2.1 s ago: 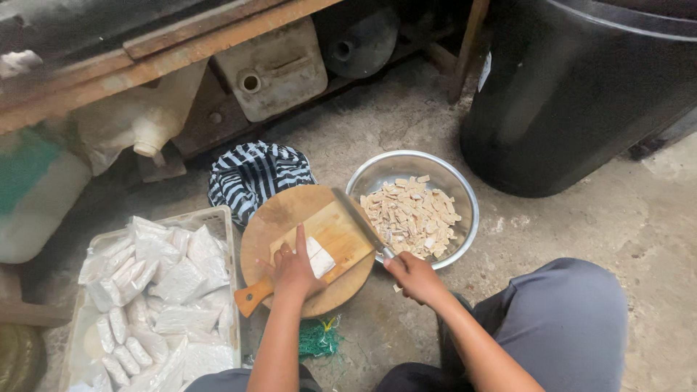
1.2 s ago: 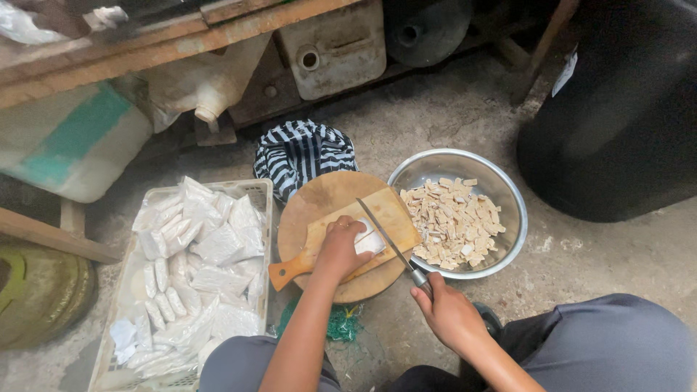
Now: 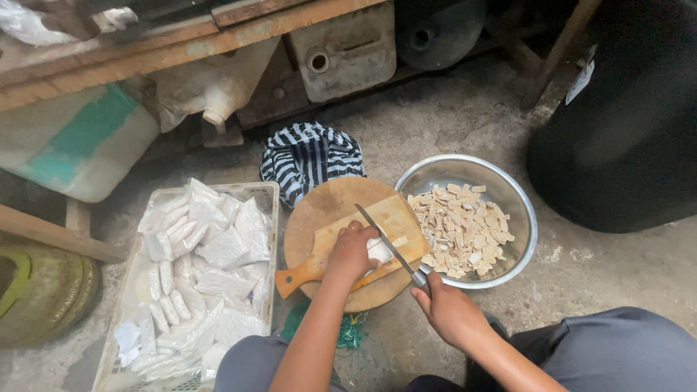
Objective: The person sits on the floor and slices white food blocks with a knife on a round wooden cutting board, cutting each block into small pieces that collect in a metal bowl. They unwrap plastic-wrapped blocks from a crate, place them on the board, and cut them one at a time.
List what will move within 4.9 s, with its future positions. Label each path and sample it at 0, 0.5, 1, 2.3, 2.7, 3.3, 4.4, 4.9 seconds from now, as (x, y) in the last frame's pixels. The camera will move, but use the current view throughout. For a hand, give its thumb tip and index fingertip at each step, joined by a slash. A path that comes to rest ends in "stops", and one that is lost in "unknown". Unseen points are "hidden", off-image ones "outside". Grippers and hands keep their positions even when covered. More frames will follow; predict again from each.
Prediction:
kitchen knife with wooden handle: (392, 249) (384, 234) (390, 247) (383, 231) (392, 249) (384, 234) (387, 244) (375, 239)
right hand: (415, 290)/(432, 283) (405, 269)/(416, 268) (412, 287)/(429, 282) (400, 263)/(414, 263) (413, 289)/(431, 283) (402, 267)/(415, 263) (411, 289)/(428, 283) (393, 275)/(407, 272)

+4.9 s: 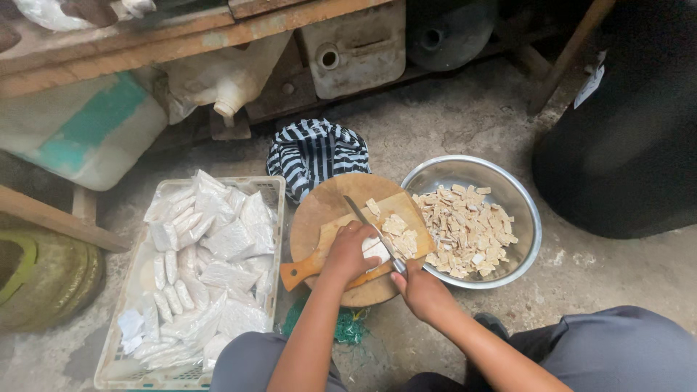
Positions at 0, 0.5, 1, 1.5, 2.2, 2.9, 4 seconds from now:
kitchen knife with wooden handle: (379, 237) (391, 247) (380, 234) (387, 247) (391, 252) (376, 233) (382, 233)
right hand: (396, 274)/(409, 271) (414, 291)/(430, 288) (397, 267)/(410, 265) (410, 291)/(427, 287) (414, 293)/(432, 289) (393, 268)/(407, 265) (397, 265)/(411, 264)

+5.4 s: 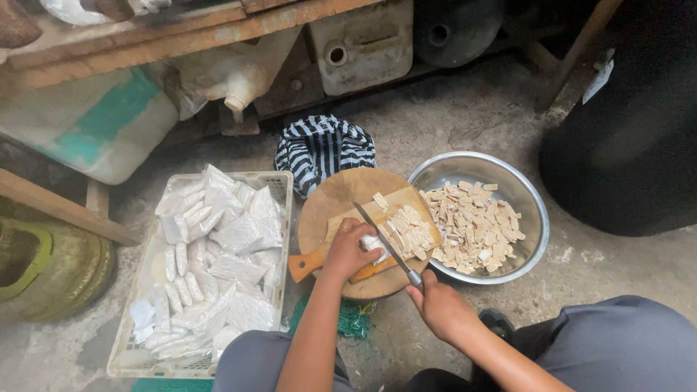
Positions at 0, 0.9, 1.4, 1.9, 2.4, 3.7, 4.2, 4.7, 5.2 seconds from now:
kitchen knife with wooden handle: (389, 247) (443, 219) (436, 220) (382, 220) (382, 220) (382, 220) (382, 220) (381, 215) (392, 243)
white tempeh block: (371, 245) (369, 239) (371, 242) (369, 247) (365, 258) (368, 255) (370, 251) (372, 244) (372, 244)
few small tempeh slices: hidden (434, 289) (434, 289) (434, 289) (436, 288) (452, 247) hidden hidden hidden
left hand: (382, 253)/(374, 234) (375, 252)/(370, 231) (377, 253)/(368, 233) (376, 258)/(366, 238) (371, 270)/(361, 249) (375, 266)/(365, 245) (377, 262)/(367, 241) (378, 254)/(368, 235) (379, 255)/(369, 236)
right hand: (409, 287)/(426, 284) (446, 248)/(458, 248) (446, 256)/(456, 251) (440, 263)/(437, 274) (440, 277)/(435, 272) (443, 251)/(439, 241) (435, 237)/(434, 235) (393, 260)/(400, 224) (413, 289)/(427, 278)

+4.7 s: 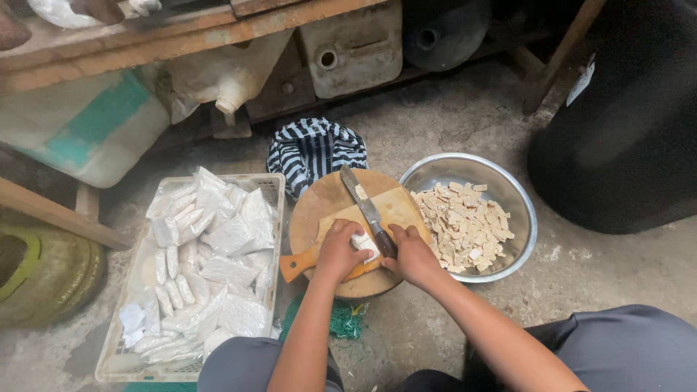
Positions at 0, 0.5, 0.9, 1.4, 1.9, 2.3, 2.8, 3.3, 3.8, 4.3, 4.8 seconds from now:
kitchen knife with wooden handle: (371, 216) (383, 243) (378, 249) (369, 242) (377, 251) (367, 240) (377, 247) (367, 243) (408, 217) (399, 234) (386, 239)
white tempeh block: (364, 245) (364, 245) (364, 249) (364, 251) (362, 249) (363, 250) (364, 247) (363, 250) (364, 245) (374, 233) (369, 236)
left hand: (370, 255)/(360, 236) (371, 256)/(361, 237) (372, 259)/(362, 240) (371, 261)/(361, 243) (369, 257)/(360, 240) (371, 258)/(361, 241) (370, 258)/(361, 240) (372, 257)/(362, 240) (371, 250)/(363, 235) (386, 241)/(379, 218) (369, 255)/(355, 208)
right hand: (385, 261)/(391, 225) (405, 288)/(419, 278) (400, 296)/(413, 282) (387, 286)/(402, 281) (402, 298)/(417, 289) (388, 287)/(403, 281) (401, 293)/(418, 288) (390, 290)/(407, 284) (421, 247)/(431, 251) (417, 270)/(429, 261) (404, 280)/(417, 272)

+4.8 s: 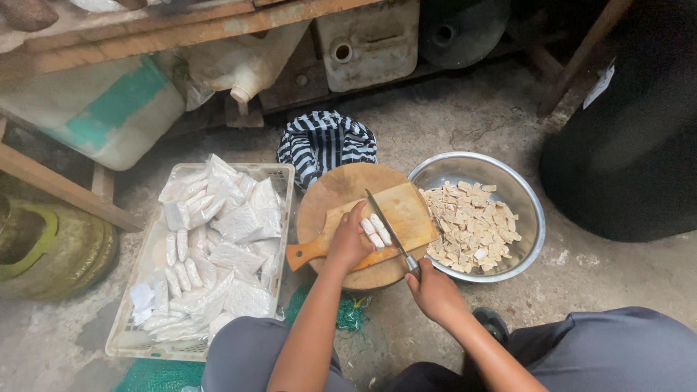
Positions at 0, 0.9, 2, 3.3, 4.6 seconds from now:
left hand: (375, 249)/(364, 202) (382, 243)/(380, 231) (386, 244)/(383, 235) (383, 239)/(380, 232) (379, 245)/(374, 236)

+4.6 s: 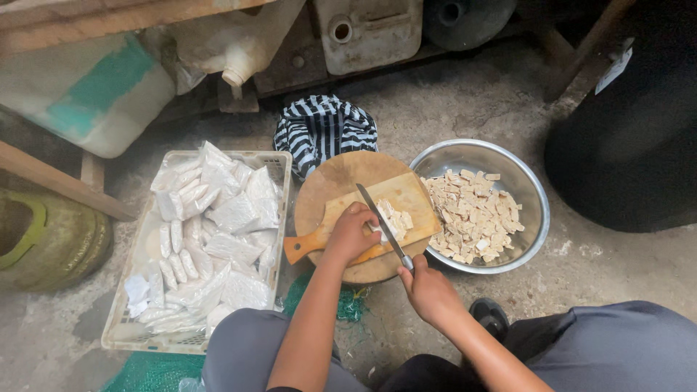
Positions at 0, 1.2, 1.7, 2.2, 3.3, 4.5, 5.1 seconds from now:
kitchen knife with wooden handle: (387, 230) (376, 216) (385, 225) (381, 219) (379, 207) (445, 239) (460, 226)
left hand: (379, 235)/(375, 226) (381, 236)/(376, 226) (378, 233)/(375, 224) (378, 233)/(376, 225) (378, 228)/(377, 222) (306, 174)/(278, 156) (209, 185)/(193, 177)
right hand: (401, 268)/(416, 267) (389, 247)/(401, 246) (400, 261)/(414, 259) (394, 251)/(407, 251) (394, 233)/(400, 244) (443, 246)/(457, 257) (453, 232)/(469, 234)

